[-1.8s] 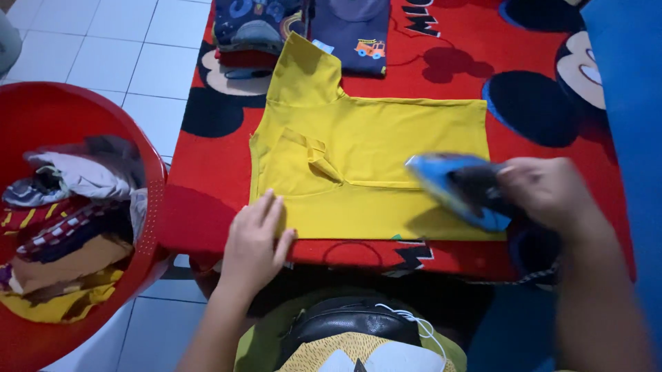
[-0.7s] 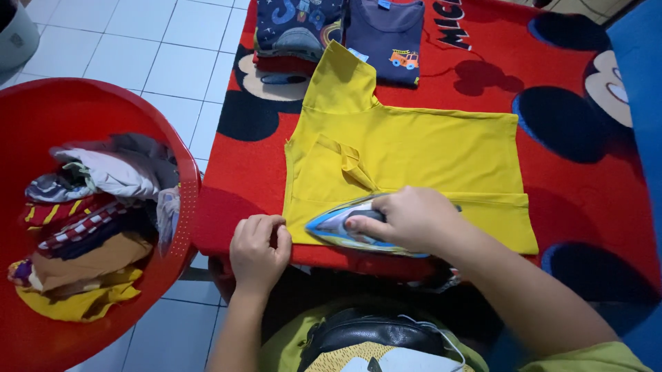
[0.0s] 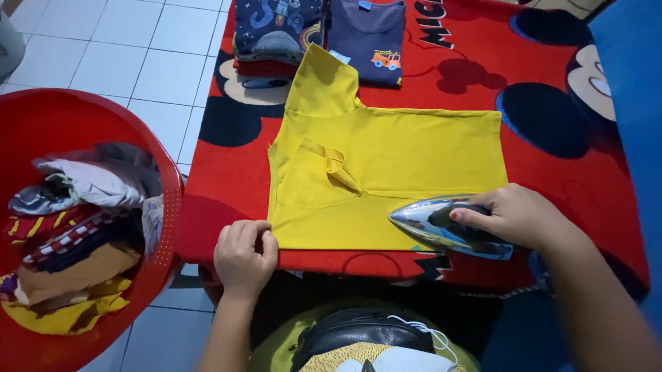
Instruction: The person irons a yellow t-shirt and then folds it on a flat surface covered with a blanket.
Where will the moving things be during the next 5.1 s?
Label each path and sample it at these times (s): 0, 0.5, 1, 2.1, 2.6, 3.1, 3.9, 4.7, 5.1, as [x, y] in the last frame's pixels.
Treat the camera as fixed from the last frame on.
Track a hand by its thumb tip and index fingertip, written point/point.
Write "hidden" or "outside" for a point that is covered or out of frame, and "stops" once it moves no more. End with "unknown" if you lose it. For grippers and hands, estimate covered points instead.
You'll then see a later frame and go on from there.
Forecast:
blue and black clothes iron: [453, 226] [436, 225] [337, 233] [351, 220] [383, 197] [361, 187] [348, 193] [347, 196] [345, 185]
left hand: [265, 232]/[265, 228] [263, 230]/[264, 226] [255, 228]/[254, 212] [284, 207]/[274, 187] stops
right hand: [454, 217]/[472, 217] [437, 215]/[444, 209] [328, 235]/[355, 231] [344, 214]/[368, 214] [380, 162]/[402, 179] [355, 153]/[380, 168] [339, 168]/[360, 176] [337, 180]/[358, 181] [335, 153]/[361, 171]

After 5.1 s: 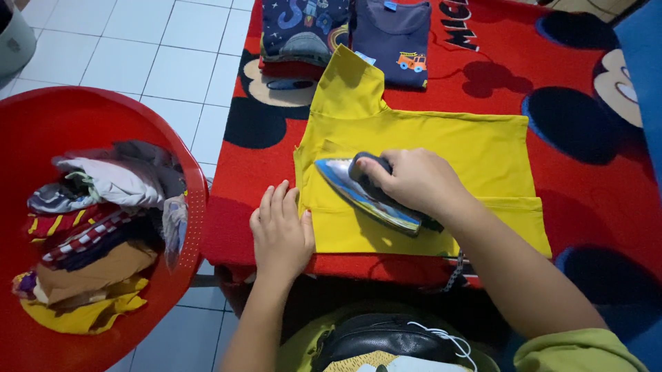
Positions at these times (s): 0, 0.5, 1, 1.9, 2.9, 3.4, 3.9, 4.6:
blue and black clothes iron: [370, 192] [369, 195] [369, 198] [378, 212] [426, 229] [463, 233] stops
yellow t-shirt: [401, 145] [401, 145] [401, 145] [401, 145] [418, 175] [410, 177] [411, 175] [419, 179]
left hand: [306, 214]/[292, 189] [307, 214]/[293, 188] [307, 214]/[293, 189] [303, 212]/[294, 190] [351, 173]/[353, 162] [363, 167]/[367, 155] [364, 175]/[358, 163] [350, 259]/[348, 248]
right hand: [362, 160]/[386, 178] [361, 164]/[385, 178] [358, 177]/[381, 184] [368, 198]/[386, 196] [421, 226]/[433, 219] [465, 223]/[466, 214] [467, 218]/[475, 216] [468, 225]/[471, 215]

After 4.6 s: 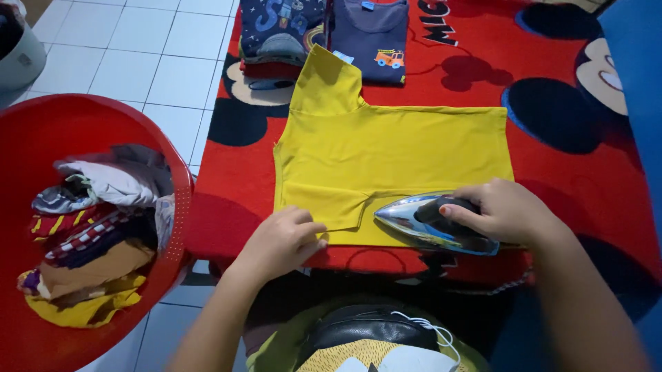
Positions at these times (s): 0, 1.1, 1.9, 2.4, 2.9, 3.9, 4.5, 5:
blue and black clothes iron: [438, 222] [347, 212] [331, 214] [339, 217] [377, 221] [429, 219] [513, 183] [624, 180]
left hand: [324, 248]/[322, 237] [266, 209]/[265, 202] [266, 207]/[263, 189] [266, 207]/[264, 190] [267, 205]/[263, 190] [344, 206]/[337, 176] [363, 219]/[354, 183] [448, 251]/[454, 215]
right hand: [439, 212]/[446, 203] [330, 194]/[356, 203] [316, 204]/[346, 207] [327, 216]/[351, 214] [366, 213]/[387, 213] [430, 205]/[445, 198] [575, 172]/[551, 196] outside/[625, 203]

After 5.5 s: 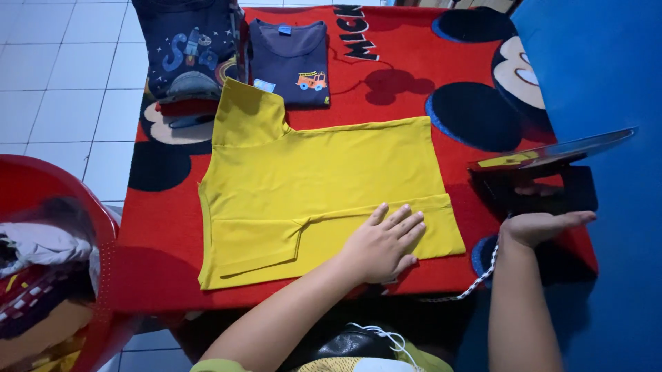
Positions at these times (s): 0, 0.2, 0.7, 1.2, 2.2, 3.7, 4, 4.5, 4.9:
yellow t-shirt: [323, 194] [323, 194] [323, 194] [328, 191] [327, 193] [325, 220] stops
left hand: [416, 260]/[422, 223] [408, 262]/[418, 228] [305, 164]/[300, 143] [258, 139]/[235, 115] [238, 132]/[232, 114] [222, 226]/[222, 215] [217, 266]/[223, 256] [263, 255]/[263, 249] [215, 212]/[193, 209]
right hand: [587, 224]/[584, 192] [590, 218]/[587, 212] [435, 171]/[446, 162] [400, 133]/[407, 114] [407, 132]/[409, 123] [440, 194]/[434, 184] [453, 208]/[445, 196] [407, 208]/[405, 197] [407, 181]/[403, 167]

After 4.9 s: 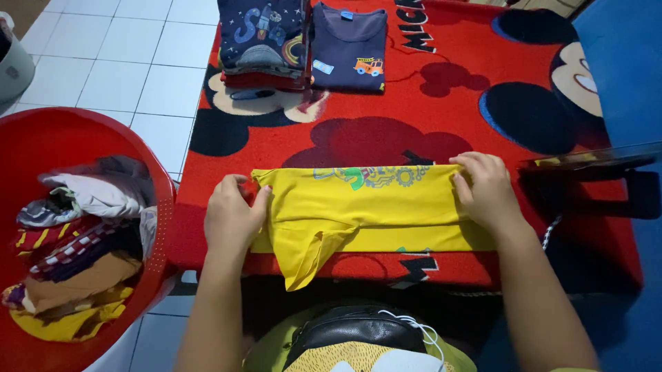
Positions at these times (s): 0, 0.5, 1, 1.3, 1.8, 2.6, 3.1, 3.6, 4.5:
blue and black clothes iron: [596, 180] [596, 180] [596, 180] [596, 180] [596, 180] [596, 180] [596, 180] [596, 180] [432, 171]
left hand: [267, 188]/[245, 183] [263, 168]/[255, 173] [266, 163]/[255, 155] [264, 164]/[257, 161] [349, 189]/[347, 177] [353, 193]/[332, 158] [441, 215]/[440, 180] [456, 240]/[459, 215] [280, 197]/[271, 183]
right hand: [455, 178]/[453, 163] [450, 168]/[448, 166] [447, 171]/[450, 164] [449, 163]/[458, 164] [375, 190]/[370, 172] [470, 185]/[473, 163] [569, 201]/[604, 204] [650, 224]/[657, 207] [437, 147]/[445, 154]

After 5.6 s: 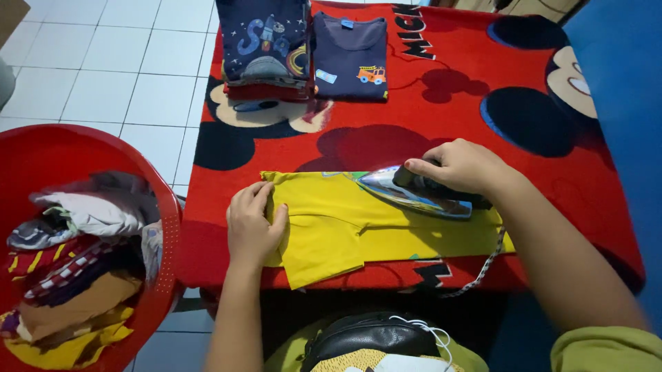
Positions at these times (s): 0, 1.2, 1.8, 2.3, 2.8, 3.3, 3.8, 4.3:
blue and black clothes iron: [419, 192] [418, 191] [396, 193] [339, 188] stops
left hand: [283, 207]/[270, 184] [288, 206]/[271, 184] [307, 221]/[271, 181] stops
right hand: [408, 168]/[423, 171] [408, 166]/[425, 175] [381, 171]/[400, 178] [315, 162]/[342, 170] stops

